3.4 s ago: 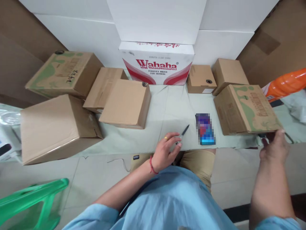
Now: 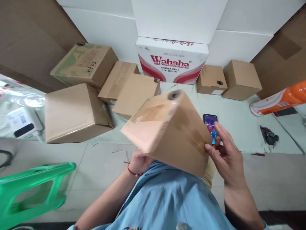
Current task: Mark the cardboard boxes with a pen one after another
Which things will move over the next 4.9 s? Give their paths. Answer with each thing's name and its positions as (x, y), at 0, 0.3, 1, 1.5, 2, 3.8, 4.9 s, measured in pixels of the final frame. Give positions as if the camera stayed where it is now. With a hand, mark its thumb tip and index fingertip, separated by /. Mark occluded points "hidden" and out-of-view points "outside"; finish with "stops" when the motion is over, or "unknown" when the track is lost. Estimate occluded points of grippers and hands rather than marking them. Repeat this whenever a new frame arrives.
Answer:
green-printed coconut cardboard box: (167, 133) (185, 132) (195, 111) (196, 116) (201, 106) (180, 127) (179, 125)
left hand: (150, 148)/(154, 141) (160, 136)/(162, 129) (146, 147)/(158, 130) (180, 157)/(191, 134) (171, 135)/(166, 108) (180, 137)/(185, 134) (190, 152)/(198, 127)
right hand: (207, 146)/(212, 128) (212, 141)/(218, 121) (211, 136)/(201, 150) (219, 136)/(209, 144) (236, 143)/(214, 130) (199, 133)/(200, 130) (224, 105)/(219, 105)

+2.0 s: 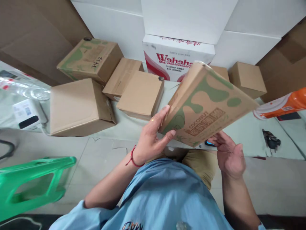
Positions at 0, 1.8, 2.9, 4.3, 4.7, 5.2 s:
green-printed coconut cardboard box: (206, 105) (184, 126) (184, 123) (183, 126) (182, 127) (182, 125)
black and clear pen: hidden hidden (273, 109) (280, 125) (282, 139) (223, 122)
left hand: (175, 133)/(171, 106) (186, 134)/(190, 132) (194, 150)/(203, 126) (194, 153)/(203, 131) (193, 155)/(202, 133) (195, 155)/(202, 127)
right hand: (240, 144)/(217, 131) (201, 134)/(202, 130) (230, 105)/(226, 105) (237, 110)/(232, 109) (236, 122)/(231, 121) (219, 115)/(215, 112)

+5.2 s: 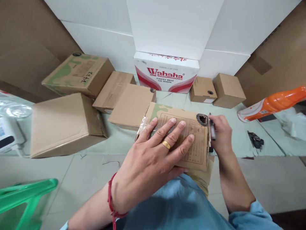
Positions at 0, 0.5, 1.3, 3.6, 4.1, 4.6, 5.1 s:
black smartphone: (211, 144) (207, 133) (229, 131) (214, 137) stops
green-printed coconut cardboard box: (175, 136) (175, 126) (176, 125) (106, 157) (123, 161) (122, 141) (122, 140)
black and clear pen: (212, 128) hidden hidden (191, 136) stops
left hand: (188, 164)/(192, 137) (188, 151)/(190, 127) (190, 151)/(191, 126) (77, 150)/(91, 139) (98, 154)/(103, 145) (107, 157)/(82, 153) (139, 153)/(146, 152)
right hand: (208, 122)/(204, 119) (201, 141)/(209, 132) (212, 147)/(230, 130) (158, 170)/(167, 133) (142, 213)/(138, 175) (137, 181)/(133, 155) (207, 102)/(211, 92)

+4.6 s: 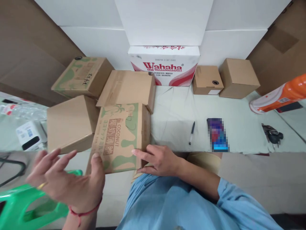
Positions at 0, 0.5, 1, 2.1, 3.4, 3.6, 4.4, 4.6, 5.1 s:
small brown box with white label: (207, 80) (207, 80) (205, 80) (166, 126) (185, 135) (180, 133) (185, 136) (183, 148) (194, 138)
left hand: (106, 154)/(81, 152) (136, 151)/(141, 150) (151, 170)/(158, 169) (172, 154)/(166, 142) (163, 148)/(167, 136) (169, 154)/(161, 134) (170, 148)/(170, 138) (167, 139)/(168, 140) (166, 141)/(171, 142)
right hand: (136, 177)/(131, 152) (212, 94)/(216, 81) (211, 91)/(211, 85) (190, 133)/(193, 126) (214, 127)/(204, 120) (199, 135)/(199, 125) (209, 155)/(213, 136) (206, 163)/(201, 152) (226, 137)/(215, 125)

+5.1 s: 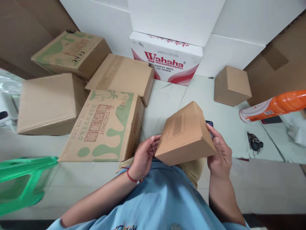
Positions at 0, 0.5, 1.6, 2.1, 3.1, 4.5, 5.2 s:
black and clear pen: hidden hidden (187, 124) (192, 129) (184, 137) (190, 140) (195, 136)
small brown box with white label: (185, 135) (189, 126) (166, 121) stops
left hand: (156, 135)/(161, 138) (158, 163)/(162, 140) (159, 145)/(171, 137) (161, 143)/(171, 136) (166, 140)/(169, 135) stops
right hand: (215, 139)/(207, 126) (212, 140)/(210, 134) (189, 131)/(184, 128) (200, 130)/(200, 131) (176, 131)/(175, 132) (183, 134)/(183, 136) (190, 131)/(189, 127)

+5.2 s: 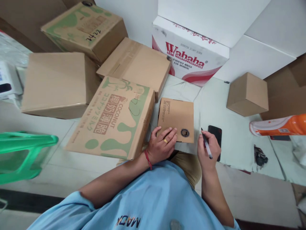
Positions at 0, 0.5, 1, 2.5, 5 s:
black smartphone: (215, 139) (213, 139) (214, 145) (203, 142) (217, 143)
black and clear pen: (207, 144) (195, 134) stops
right hand: (200, 136)/(199, 132) (204, 143)/(218, 139) (206, 149)/(222, 146) (192, 148)/(209, 141) (229, 148)/(225, 142)

